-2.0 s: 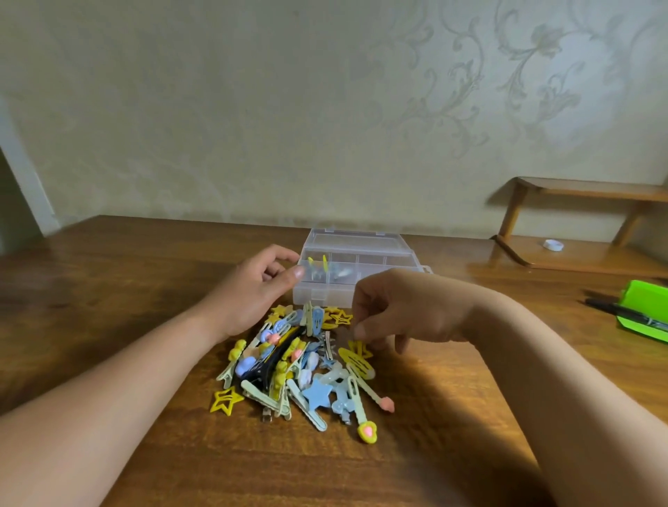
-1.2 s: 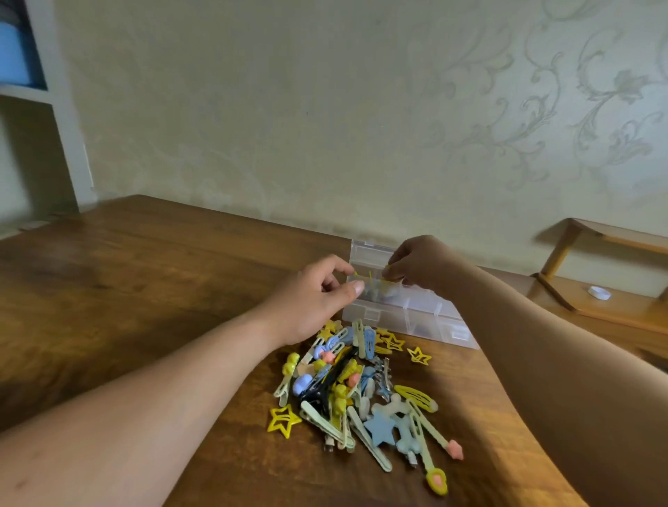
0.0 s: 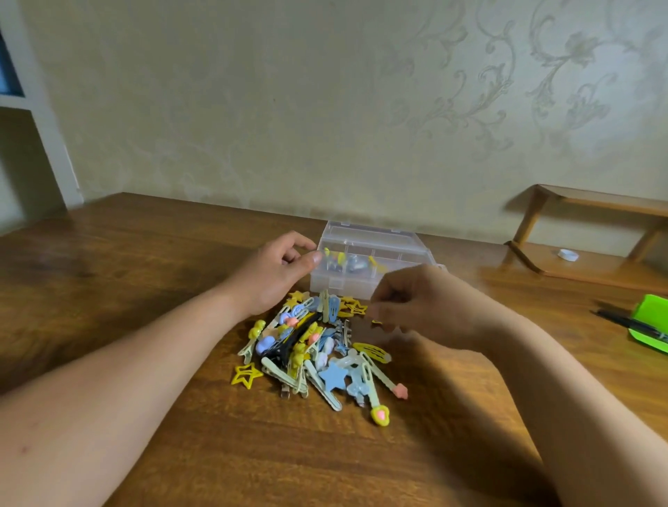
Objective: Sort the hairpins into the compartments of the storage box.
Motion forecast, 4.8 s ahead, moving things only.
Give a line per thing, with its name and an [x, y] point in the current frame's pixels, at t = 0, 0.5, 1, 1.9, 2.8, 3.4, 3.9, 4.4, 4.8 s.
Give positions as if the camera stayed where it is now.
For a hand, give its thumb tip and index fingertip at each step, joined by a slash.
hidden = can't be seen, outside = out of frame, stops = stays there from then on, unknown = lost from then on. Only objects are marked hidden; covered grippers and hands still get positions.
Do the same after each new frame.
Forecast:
yellow oval snap clip: [372, 352] [364, 344] [392, 241] [383, 264] stops
yellow star snap clip: [380, 318] [380, 318] [380, 318] [380, 318] [379, 320] [408, 244] hidden hidden hidden
left hand: [318, 254]/[318, 250] [323, 264]/[330, 257] [323, 262]/[331, 256] [322, 258]/[327, 249] [322, 260]/[327, 251] [328, 279]/[319, 282] [327, 274]/[318, 280] [325, 261]/[329, 255] [324, 264]/[328, 255]
right hand: [371, 307]/[373, 314] [366, 344]/[379, 347] [397, 247]/[399, 254] [385, 251]/[391, 269] [372, 311]/[376, 306] [408, 235]/[409, 242] [400, 258]/[411, 260] [371, 279]/[369, 288] [358, 293]/[361, 297]

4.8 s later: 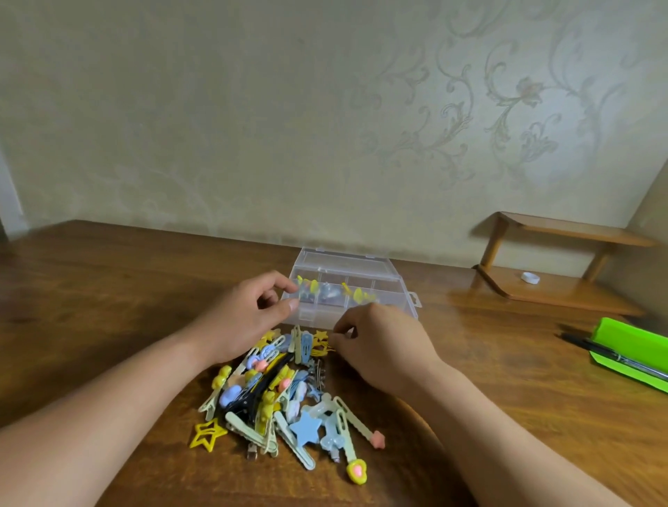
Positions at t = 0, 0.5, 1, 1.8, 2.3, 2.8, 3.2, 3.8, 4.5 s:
yellow star snap clip: [332, 347] [331, 350] [348, 335] [368, 297] hidden hidden hidden hidden hidden
yellow star snap clip: [320, 337] [320, 337] [320, 337] [320, 337] [320, 337] [318, 340] [340, 357] [365, 291] hidden
left hand: [295, 299]/[300, 289] [294, 302]/[300, 291] [294, 301]/[301, 294] [296, 295]/[299, 290] [294, 304]/[293, 312] [292, 304]/[293, 310] [294, 306]/[294, 312] [296, 308]/[292, 316] [296, 305]/[308, 303]
right hand: [331, 329]/[335, 332] [339, 336]/[341, 340] [359, 324]/[361, 335] [372, 282]/[385, 291] [329, 324]/[318, 326] [324, 328]/[315, 327] [339, 345]/[344, 348] [361, 284]/[370, 288] [322, 326]/[318, 335]

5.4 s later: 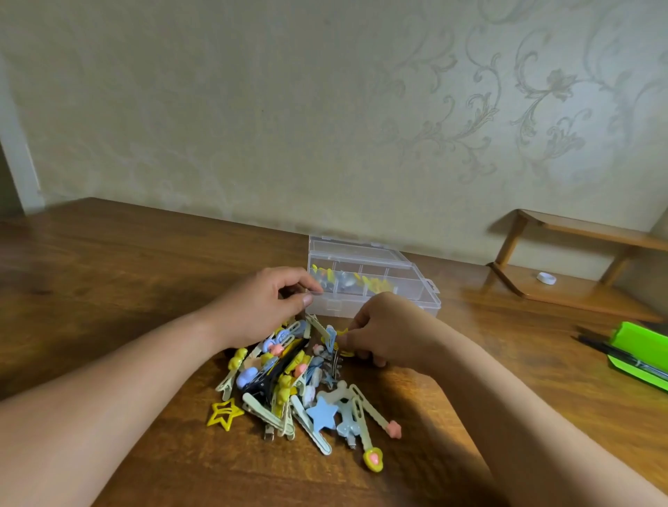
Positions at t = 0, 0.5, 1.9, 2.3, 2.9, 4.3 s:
small yellow snap clip: [342, 333] [384, 261] hidden hidden hidden hidden
blue oval snap clip: [331, 339] [331, 339] [333, 339] [342, 328] [399, 275] [407, 292]
left hand: [308, 295]/[324, 290] [317, 291]/[314, 301] [309, 294]/[320, 291] stops
right hand: [340, 338]/[352, 352] [382, 263]/[393, 268] [333, 328]/[320, 315] [350, 330]/[359, 329] [405, 275]/[420, 275] [337, 347]/[347, 348]

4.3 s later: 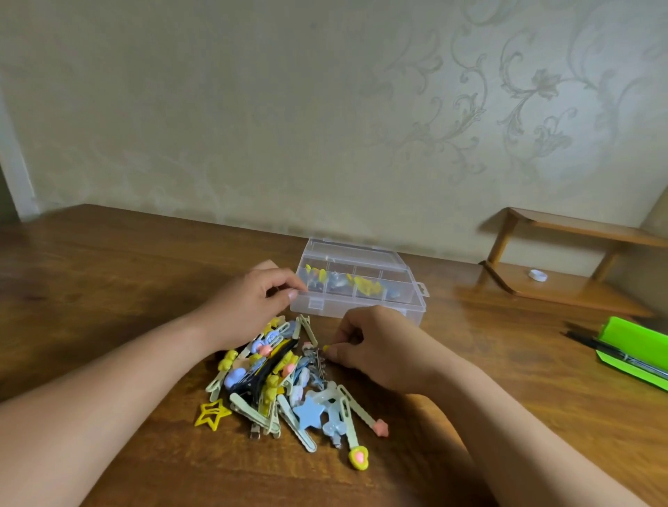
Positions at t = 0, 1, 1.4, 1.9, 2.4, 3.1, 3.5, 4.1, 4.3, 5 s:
yellow oval snap clip: [328, 349] [382, 303] [398, 289] stops
pale green alligator clip: [308, 330] [308, 330] [308, 330] [305, 327] [344, 296] [388, 285] [386, 292] hidden hidden hidden
pale clip with pink flower: [365, 416] [365, 416] [365, 416] [365, 416] [365, 416] [365, 416] [365, 416] [367, 417] [365, 397] [311, 284]
left hand: [295, 290]/[309, 290] [298, 289]/[310, 292] [296, 287]/[312, 288] [290, 280]/[301, 274] [290, 280]/[302, 270] [290, 281]/[306, 275] [290, 281]/[305, 275] [288, 284]/[306, 273] [288, 283]/[306, 272] [281, 279]/[299, 264]
right hand: [325, 347]/[336, 348] [406, 279]/[412, 278] [398, 255]/[406, 268] [301, 320]/[312, 326] [342, 295]/[346, 312] [401, 278]/[403, 276] [388, 262]/[403, 271] [349, 398]/[338, 382] [354, 384]/[339, 375] [306, 274]/[313, 273]

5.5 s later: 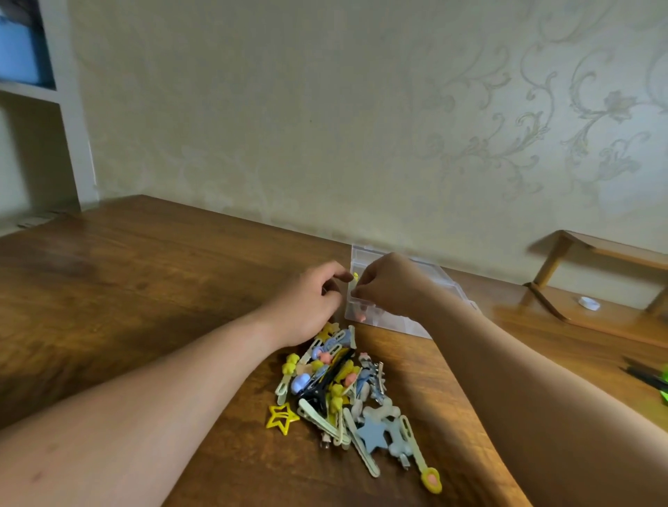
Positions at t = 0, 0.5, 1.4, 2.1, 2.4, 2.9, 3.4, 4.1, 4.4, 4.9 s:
pale clip with yellow and pink heart: [421, 459] [421, 459] [420, 330] [372, 305] [367, 305] stops
metal clip with small blue star: [379, 387] [379, 387] [379, 387] [379, 387] [379, 387] [379, 387] [378, 385] [397, 346] [417, 288] [382, 308]
right hand: [359, 291]/[360, 298] [411, 313]/[416, 330] [420, 304]/[426, 314] [363, 295]/[361, 288] [366, 287]/[370, 290] [405, 276]/[405, 285] [377, 363]/[380, 366] [417, 335]/[405, 331] [428, 274]/[428, 268] [389, 293]/[379, 288]

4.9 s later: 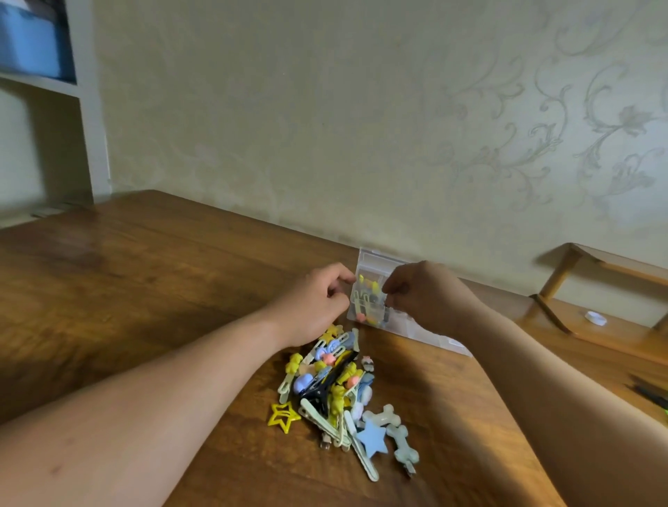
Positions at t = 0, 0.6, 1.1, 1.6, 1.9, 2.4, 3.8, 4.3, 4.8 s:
blue teardrop snap clip: [366, 381] [366, 381] [366, 379] [391, 342] [458, 270] [444, 301] hidden hidden hidden
tiny pale pink claw clip: [367, 364] [367, 364] [367, 364] [367, 364] [367, 364] [367, 364] [419, 293] hidden hidden
left hand: [345, 292]/[357, 277] [348, 299]/[369, 292] [347, 297]/[366, 289] [346, 297]/[365, 286] [348, 294]/[366, 286] [348, 296]/[365, 287] [356, 295]/[364, 300] [357, 294]/[363, 299] [354, 293]/[368, 289]
right hand: [394, 298]/[384, 292] [423, 295]/[412, 288] [379, 388]/[369, 372] [411, 343]/[408, 342] [472, 279]/[472, 281] [458, 301]/[459, 300] [420, 291]/[425, 294] [428, 294]/[429, 297] [395, 325]/[391, 331]

